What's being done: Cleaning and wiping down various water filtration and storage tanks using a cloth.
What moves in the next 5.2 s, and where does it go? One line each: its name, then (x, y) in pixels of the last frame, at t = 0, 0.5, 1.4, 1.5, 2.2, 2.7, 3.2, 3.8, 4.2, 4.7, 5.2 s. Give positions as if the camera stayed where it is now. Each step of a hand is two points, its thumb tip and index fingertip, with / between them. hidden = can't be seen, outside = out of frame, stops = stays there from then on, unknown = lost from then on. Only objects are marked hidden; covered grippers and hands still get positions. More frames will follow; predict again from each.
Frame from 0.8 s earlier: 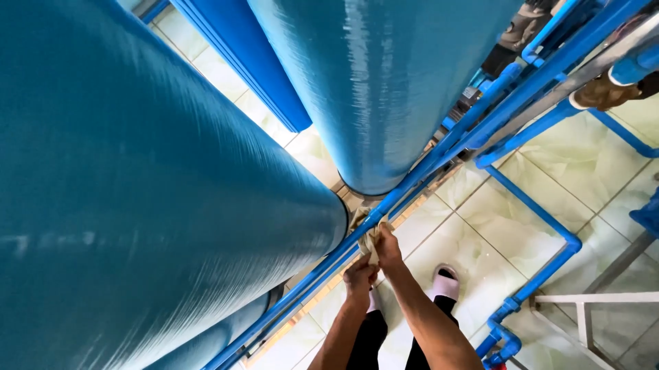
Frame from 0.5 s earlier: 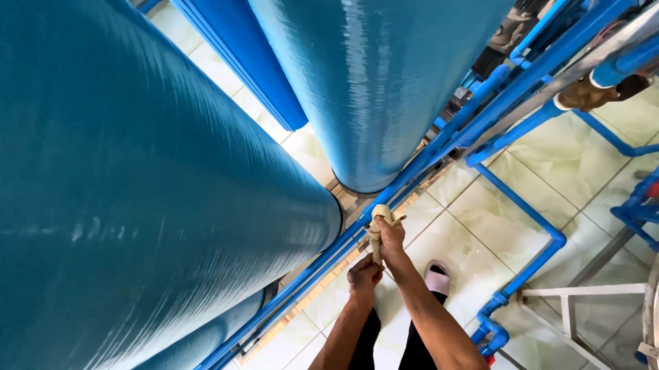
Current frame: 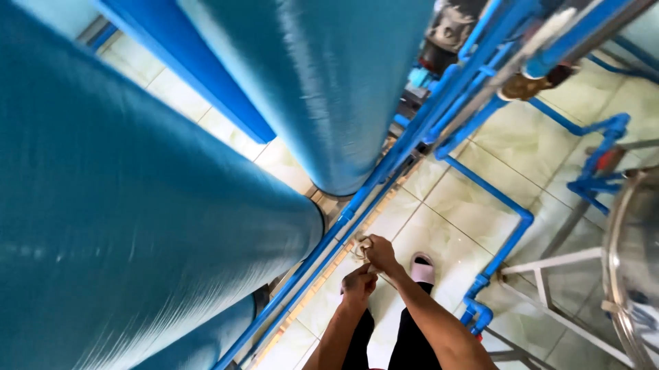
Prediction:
pale yellow cleaning cloth: (364, 250) (396, 271) (488, 287) (495, 282) (476, 244) (394, 198) (436, 152) (399, 139) (325, 112) (246, 114) (232, 192)
left hand: (371, 274)/(372, 262) (366, 274)/(371, 269) (516, 271)/(525, 274) (527, 263)/(536, 251) (427, 252)/(433, 250) (372, 199)/(372, 195) (403, 146)/(396, 141) (387, 134)/(365, 125) (322, 131)/(317, 123) (262, 137)/(250, 141) (242, 202)/(240, 207)
right hand: (367, 242)/(367, 235) (416, 251)/(415, 252) (475, 295)/(477, 277) (476, 290)/(470, 278) (482, 250)/(479, 229) (399, 211)/(408, 205) (459, 141)/(448, 138) (424, 139)/(414, 134) (324, 85)/(308, 90) (243, 107)/(228, 105) (220, 183)/(215, 186)

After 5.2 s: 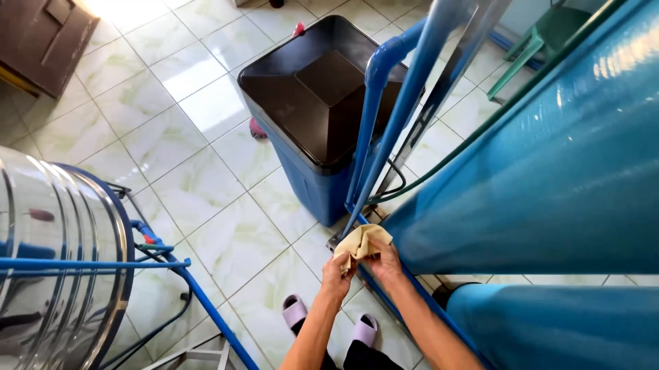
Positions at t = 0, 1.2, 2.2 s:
pale yellow cleaning cloth: (361, 243) (380, 113) (353, 177)
left hand: (347, 250)/(346, 246) (356, 111)/(357, 104) (344, 187)/(341, 186)
right hand: (372, 234)/(373, 227) (402, 102)/(399, 96) (356, 176)/(363, 169)

